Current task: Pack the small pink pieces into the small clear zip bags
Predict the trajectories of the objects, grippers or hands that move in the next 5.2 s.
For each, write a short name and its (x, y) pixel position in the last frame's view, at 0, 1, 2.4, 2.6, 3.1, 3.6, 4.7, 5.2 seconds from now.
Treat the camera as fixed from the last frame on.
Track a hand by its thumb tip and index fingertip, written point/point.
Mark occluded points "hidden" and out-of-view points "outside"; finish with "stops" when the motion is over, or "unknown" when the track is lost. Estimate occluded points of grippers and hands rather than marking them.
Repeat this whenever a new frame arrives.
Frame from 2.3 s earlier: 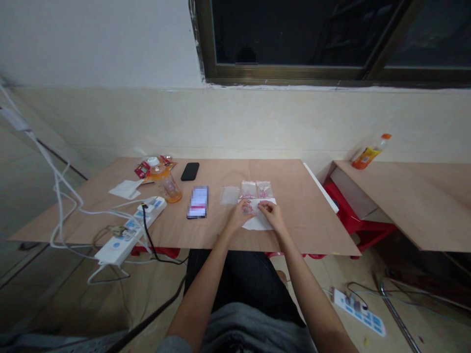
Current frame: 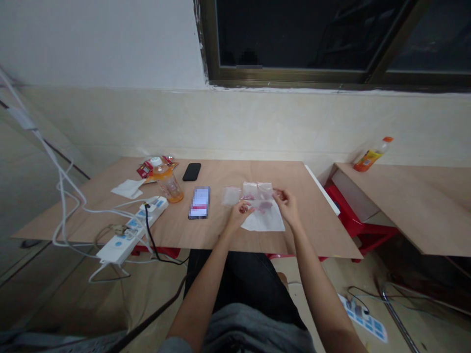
small clear zip bag: (255, 207) (258, 209) (252, 209) (252, 210) (251, 211) (251, 211) (266, 190) (263, 189)
left hand: (254, 209)/(251, 207) (247, 203)/(249, 207) (247, 202)/(246, 206) (249, 203)/(247, 206) (251, 205)/(248, 205) (251, 206)/(250, 207) (246, 201)/(248, 204) (247, 201)/(248, 205)
right hand: (271, 196)/(269, 192) (268, 198)/(267, 193) (258, 202)/(259, 193) (257, 202)/(257, 195) (254, 203)/(254, 193) (253, 205)/(250, 196) (268, 188)/(274, 179) (266, 191)/(265, 183)

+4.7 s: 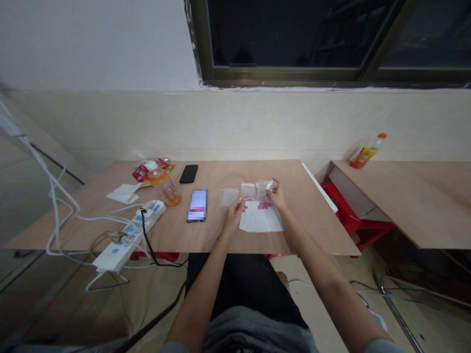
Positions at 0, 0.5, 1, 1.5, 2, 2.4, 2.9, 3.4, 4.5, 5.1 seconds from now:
small clear zip bag: (230, 196) (230, 196) (230, 196) (230, 194) (230, 193) (232, 199) (254, 212) stops
left hand: (244, 203)/(246, 205) (245, 203)/(247, 206) (239, 198)/(240, 200) (236, 195)/(225, 187) (236, 195)/(225, 185) (248, 208)/(239, 194) (261, 220)/(259, 204) (261, 219)/(259, 206) (256, 215)/(256, 217) (252, 213)/(253, 217)
right hand: (265, 189)/(272, 179) (263, 191)/(263, 183) (272, 197)/(270, 198) (273, 204)/(271, 206) (273, 205)/(271, 208) (272, 205)/(270, 206) (262, 213)/(261, 210) (263, 212)/(261, 211) (258, 211)/(258, 214) (255, 210)/(255, 214)

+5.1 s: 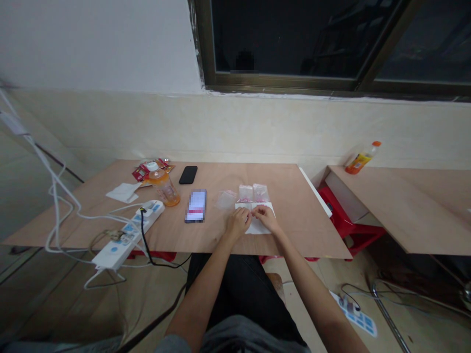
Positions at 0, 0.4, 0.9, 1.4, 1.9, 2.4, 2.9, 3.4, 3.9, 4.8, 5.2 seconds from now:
left hand: (249, 215)/(250, 219) (250, 215)/(249, 209) (258, 221)/(252, 206) (256, 220)/(252, 207) (256, 220)/(251, 209) (256, 221)/(251, 210) (255, 220)/(250, 209) (261, 218)/(255, 208) stops
right hand: (252, 212)/(252, 216) (256, 209)/(256, 213) (258, 210)/(258, 213) (263, 212)/(264, 212) (262, 211)/(262, 211) (258, 214)/(255, 213) (266, 211)/(265, 211) (265, 211)/(266, 210) (266, 210)/(266, 211) (270, 208)/(269, 206) (270, 208)/(269, 208)

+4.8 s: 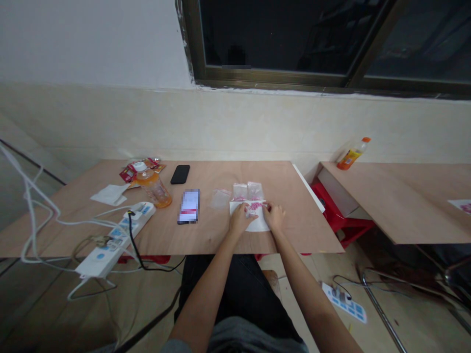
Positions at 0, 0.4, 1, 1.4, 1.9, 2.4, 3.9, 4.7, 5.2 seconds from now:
right hand: (265, 206)/(264, 204) (264, 206)/(263, 206) (255, 210)/(254, 210) (255, 211)/(254, 211) (264, 206)/(263, 202) (263, 206)/(261, 204) (261, 207)/(261, 206) (260, 207)/(260, 206) (255, 210)/(252, 209)

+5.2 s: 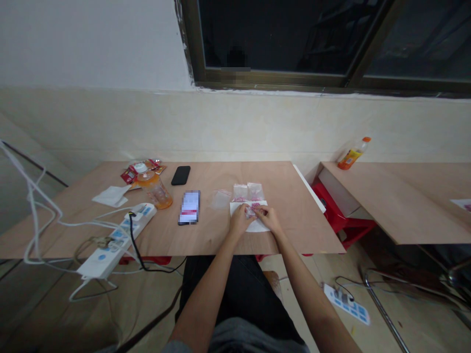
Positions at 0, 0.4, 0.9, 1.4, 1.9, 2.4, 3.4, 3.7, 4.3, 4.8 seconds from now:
left hand: (255, 217)/(250, 209) (256, 217)/(250, 208) (256, 217)/(250, 208) (256, 217)/(250, 208) (256, 217)/(250, 208) (255, 216)/(250, 209) (244, 208)/(243, 207) (243, 208)/(241, 210) stops

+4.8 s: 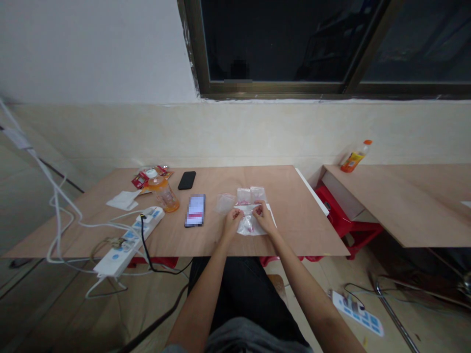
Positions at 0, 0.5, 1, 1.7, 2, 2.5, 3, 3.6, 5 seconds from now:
small clear zip bag: (248, 219) (246, 219) (246, 219) (246, 220) (250, 211) (250, 207) (247, 210) (244, 199) (244, 195)
right hand: (254, 212)/(254, 204) (251, 213)/(252, 202) (249, 212)/(249, 201) (249, 212)/(247, 204) (253, 204)/(251, 198) (254, 198)/(254, 195) (250, 198)/(252, 203) (249, 193)/(251, 191) (269, 208)/(268, 207)

